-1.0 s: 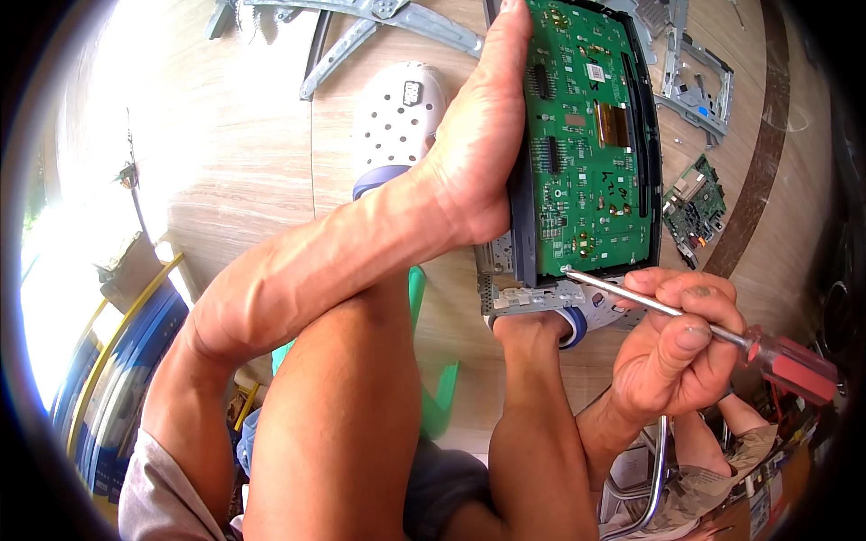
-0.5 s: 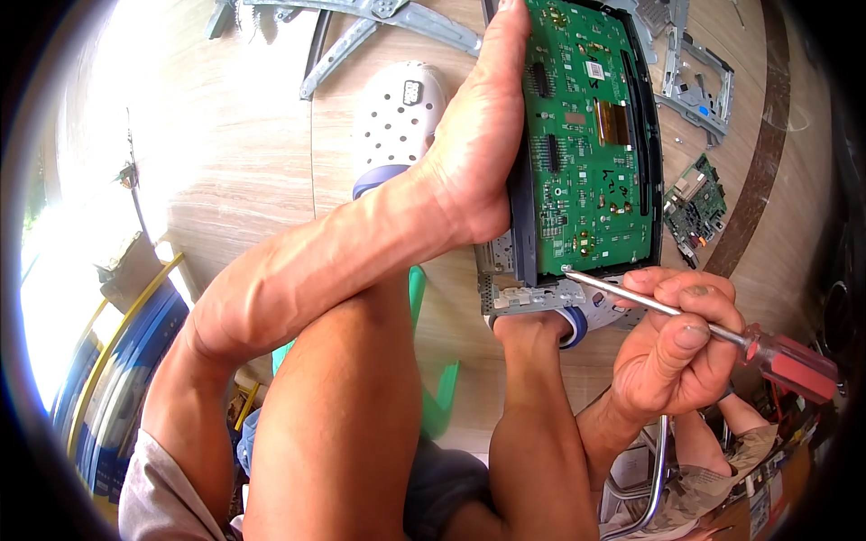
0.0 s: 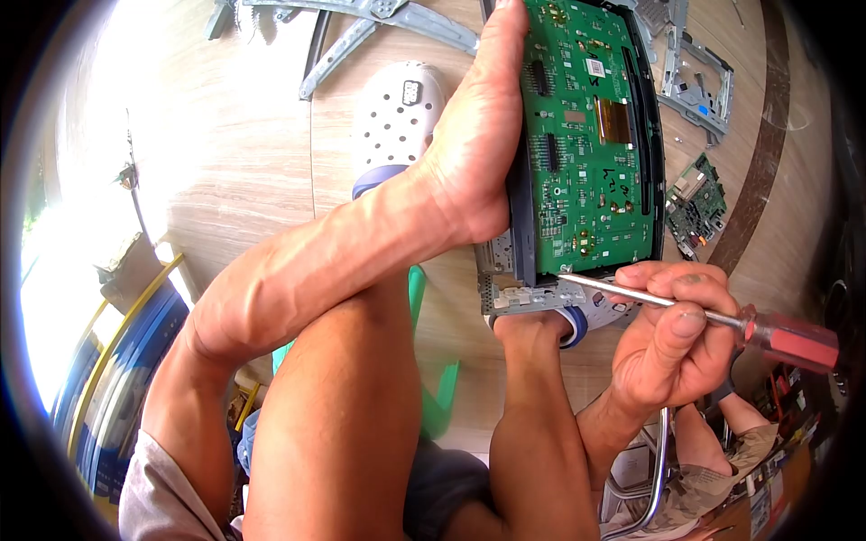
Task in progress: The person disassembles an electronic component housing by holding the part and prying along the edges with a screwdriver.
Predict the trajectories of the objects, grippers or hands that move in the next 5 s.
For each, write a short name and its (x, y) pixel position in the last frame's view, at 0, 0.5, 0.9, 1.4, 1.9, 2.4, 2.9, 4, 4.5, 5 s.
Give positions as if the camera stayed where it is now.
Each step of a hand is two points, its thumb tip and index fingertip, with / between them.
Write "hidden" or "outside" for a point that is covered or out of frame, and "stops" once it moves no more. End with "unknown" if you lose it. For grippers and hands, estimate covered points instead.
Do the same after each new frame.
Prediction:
green circuit board in black plastic housing: (586, 137) (585, 139) (585, 140) (587, 142) (589, 151) (626, 184) (650, 227) (648, 233) (645, 227) (646, 243)
red-handled screwdriver: (714, 316) (709, 344) (709, 352) (713, 327) (736, 334) (778, 321) (826, 273) (812, 278) (817, 289) (825, 308)
left hand: (533, 24)/(582, 67) (535, 28)/(583, 71) (538, 31)/(584, 73) (539, 36)/(583, 79) (549, 43)/(591, 87) (638, 77)/(587, 22) (659, 110)/(685, 152) (685, 144)/(702, 172) (678, 156)/(678, 201) (683, 190)/(677, 226)
right hand: (694, 322)/(677, 277) (680, 349)/(664, 304) (686, 367)/(672, 312) (737, 347)/(706, 300) (755, 354)/(736, 313) (789, 338)/(777, 293) (842, 294)/(827, 234) (824, 292)/(807, 225) (826, 320)/(817, 246) (832, 348)/(825, 260)

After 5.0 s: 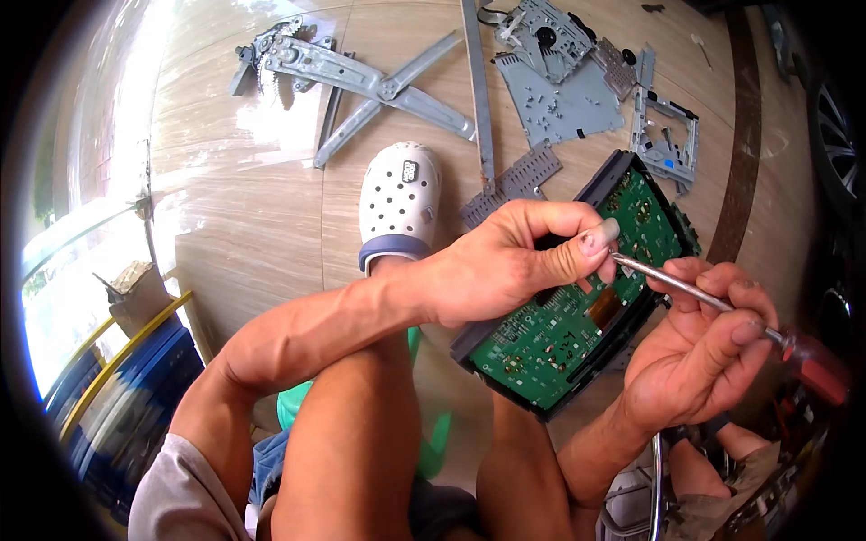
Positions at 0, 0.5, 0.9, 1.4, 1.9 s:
left hand: (603, 249)/(606, 276) (604, 253)/(606, 282) (603, 257)/(603, 285) (599, 255)/(599, 283) (606, 266)/(598, 297)
right hand: (756, 347)/(737, 278) (758, 326)/(738, 276) (749, 324)/(734, 279) (739, 304)/(717, 272) (692, 292)/(658, 273)

